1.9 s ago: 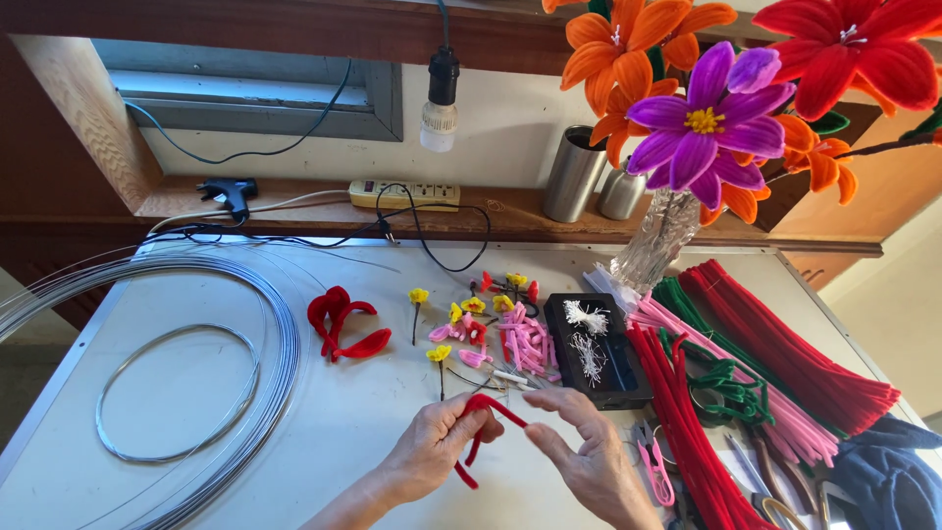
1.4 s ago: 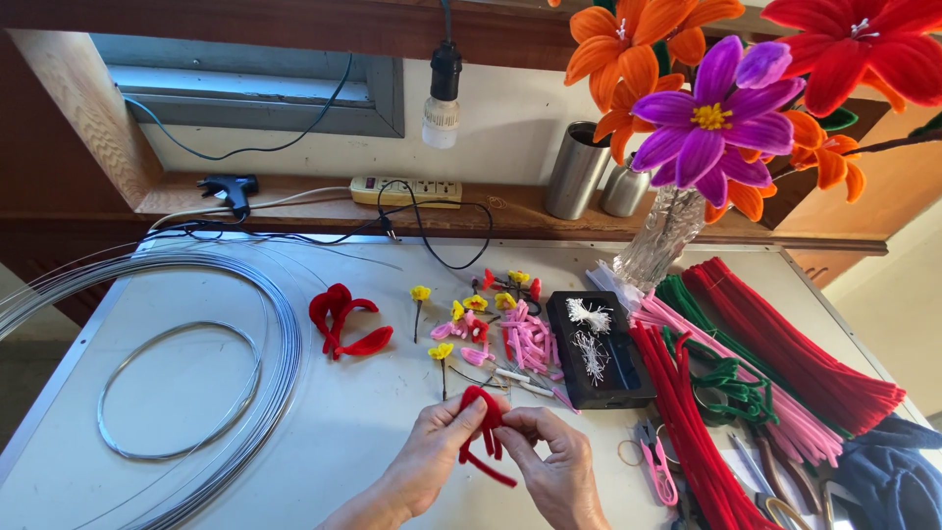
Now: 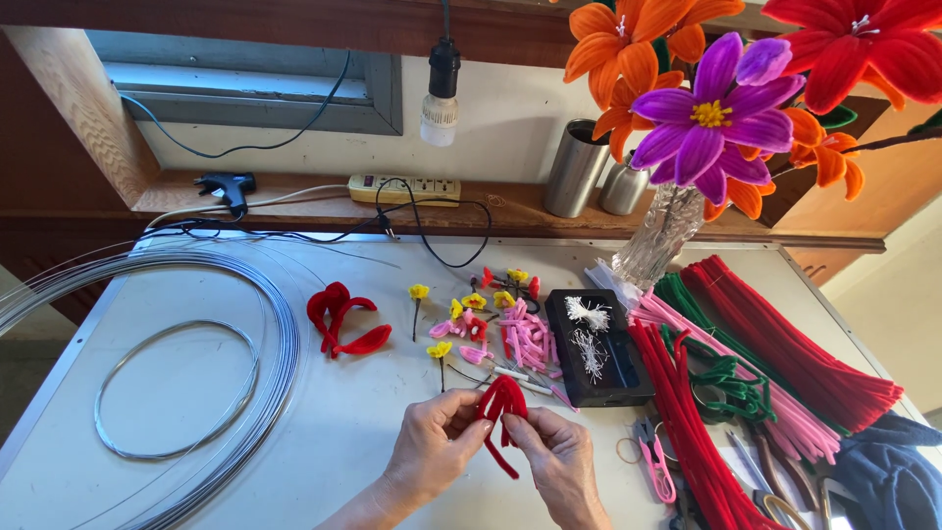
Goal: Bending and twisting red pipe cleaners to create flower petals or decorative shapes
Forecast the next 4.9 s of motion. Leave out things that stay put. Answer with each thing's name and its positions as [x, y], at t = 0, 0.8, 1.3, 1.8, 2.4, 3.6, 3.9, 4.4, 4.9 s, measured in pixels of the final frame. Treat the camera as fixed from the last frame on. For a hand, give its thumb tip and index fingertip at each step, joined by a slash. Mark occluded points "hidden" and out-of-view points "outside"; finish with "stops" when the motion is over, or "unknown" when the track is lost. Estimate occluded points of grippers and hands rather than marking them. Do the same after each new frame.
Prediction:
red pipe cleaner petal: [502, 409] [501, 413] [501, 419] [506, 427] [491, 432] [502, 440] [505, 447] [507, 451] [507, 465]
left hand: [491, 425]/[495, 398] [493, 433]/[500, 427] [489, 430]/[494, 399] [488, 417]/[498, 385] [483, 401]/[507, 404] [516, 444]/[515, 474] [515, 456]/[511, 483] [519, 457]/[512, 487] [520, 466]/[513, 500]
right hand: [508, 419]/[500, 427] [505, 418]/[498, 433] [496, 424]/[483, 433] [489, 423]/[477, 458] [467, 449]/[473, 485] [515, 423]/[513, 434] [534, 420]/[520, 418] [542, 417]/[524, 417] [522, 443]/[512, 447]

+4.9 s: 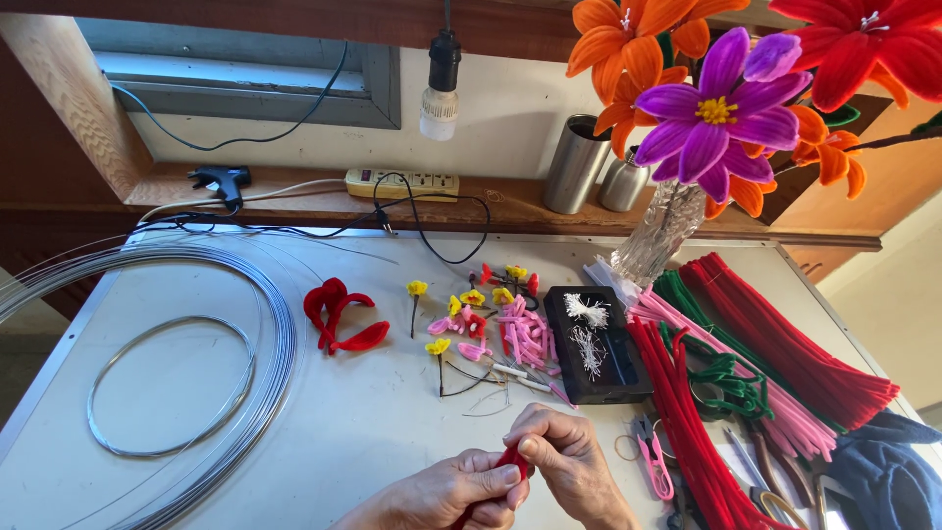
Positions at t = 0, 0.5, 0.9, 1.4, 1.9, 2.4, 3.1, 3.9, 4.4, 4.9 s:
red pipe cleaner petal: [508, 465] [505, 436] [509, 445] [515, 436] [483, 433] [483, 469] [527, 405] [517, 406] [530, 409] [518, 429]
left hand: [521, 467]/[514, 501] [519, 443]/[513, 471] [521, 451]/[525, 480] [492, 464]/[482, 466] [481, 406]/[481, 418] [478, 468]/[468, 480] [499, 427]/[499, 448] [500, 430]/[509, 446] [503, 440]/[499, 465] [510, 483]/[522, 471]
right hand: [522, 444]/[512, 447] [517, 430]/[502, 438] [524, 417]/[519, 433] [512, 417]/[483, 421] [480, 448]/[465, 454] [481, 487]/[484, 482] [518, 420]/[511, 418] [524, 413]/[531, 423] [523, 421]/[522, 407] [520, 417]/[519, 422]

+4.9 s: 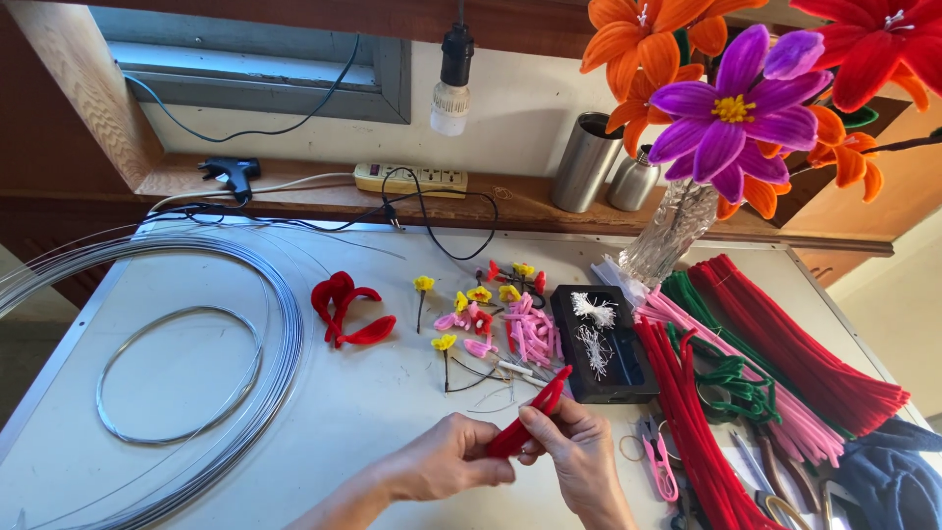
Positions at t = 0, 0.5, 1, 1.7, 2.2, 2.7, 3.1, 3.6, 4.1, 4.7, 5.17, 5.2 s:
red pipe cleaner petal: [524, 424] [520, 424] [515, 425] [510, 429] [499, 439] [494, 435] [507, 436] [511, 430] [499, 431] [498, 437] [496, 428] [496, 428]
left hand: [514, 477]/[527, 466] [508, 458]/[512, 472] [480, 435]/[489, 407] [499, 418]/[496, 428] [505, 456]/[502, 477] [508, 442]/[510, 463] [507, 453]/[504, 474] [507, 448]/[512, 470] [509, 445]/[502, 470] [497, 451]/[480, 474] [493, 433]/[488, 452] [492, 431]/[486, 451]
right hand: [526, 412]/[524, 417] [514, 418]/[514, 424] [528, 412]/[525, 409] [507, 419]/[509, 416] [493, 439]/[495, 447] [513, 423]/[513, 423] [503, 425]/[503, 429] [509, 426]/[505, 428] [509, 438]/[512, 434] [502, 449]/[490, 425] [516, 428]/[502, 416] [519, 425]/[502, 417]

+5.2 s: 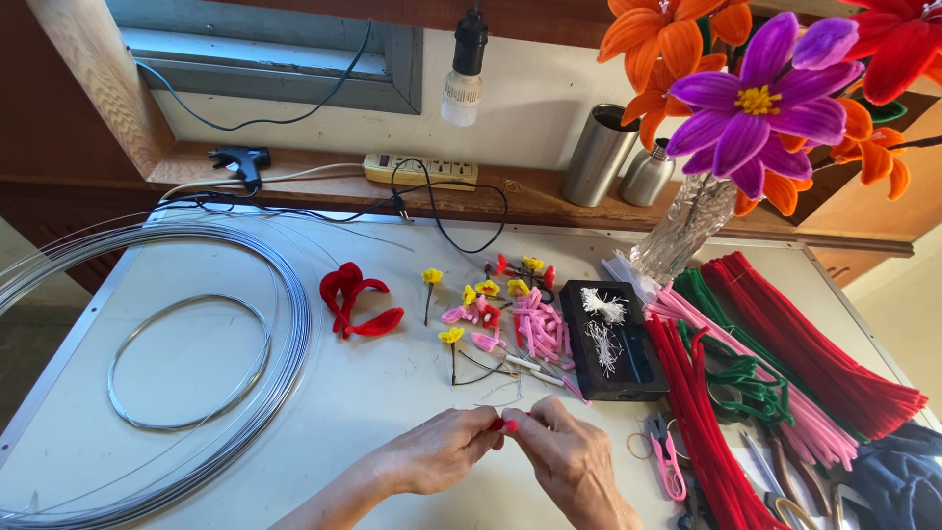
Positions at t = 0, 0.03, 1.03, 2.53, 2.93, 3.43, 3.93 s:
red pipe cleaner petal: [502, 425] [502, 425] [523, 430] [509, 423] [502, 437] [502, 439] [520, 421]
right hand: [522, 426]/[508, 413] [526, 423]/[509, 414] [519, 424]/[531, 455] [519, 424]/[511, 458] [505, 440]/[492, 421] [516, 443]/[507, 415] [522, 422]/[519, 445]

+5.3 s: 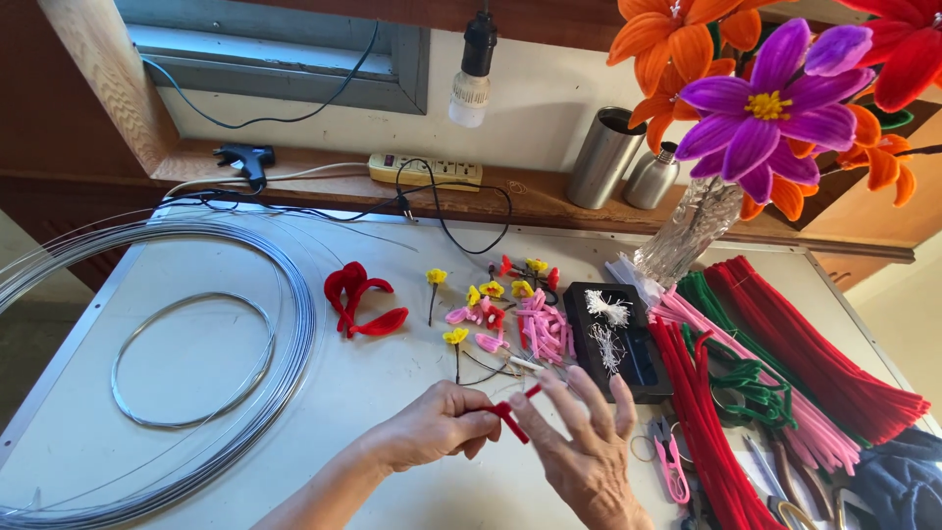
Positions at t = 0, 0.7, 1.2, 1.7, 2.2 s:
red pipe cleaner petal: [503, 412] [522, 426] [524, 445] [514, 407] [500, 427]
left hand: [501, 421]/[495, 444] [513, 435]/[501, 450] [519, 459]/[513, 482] [508, 414]/[493, 435] [504, 434]/[496, 454]
right hand: [526, 416]/[515, 397] [541, 411]/[526, 423] [527, 459]/[509, 429] [524, 426]/[513, 431] [522, 434]/[508, 413]

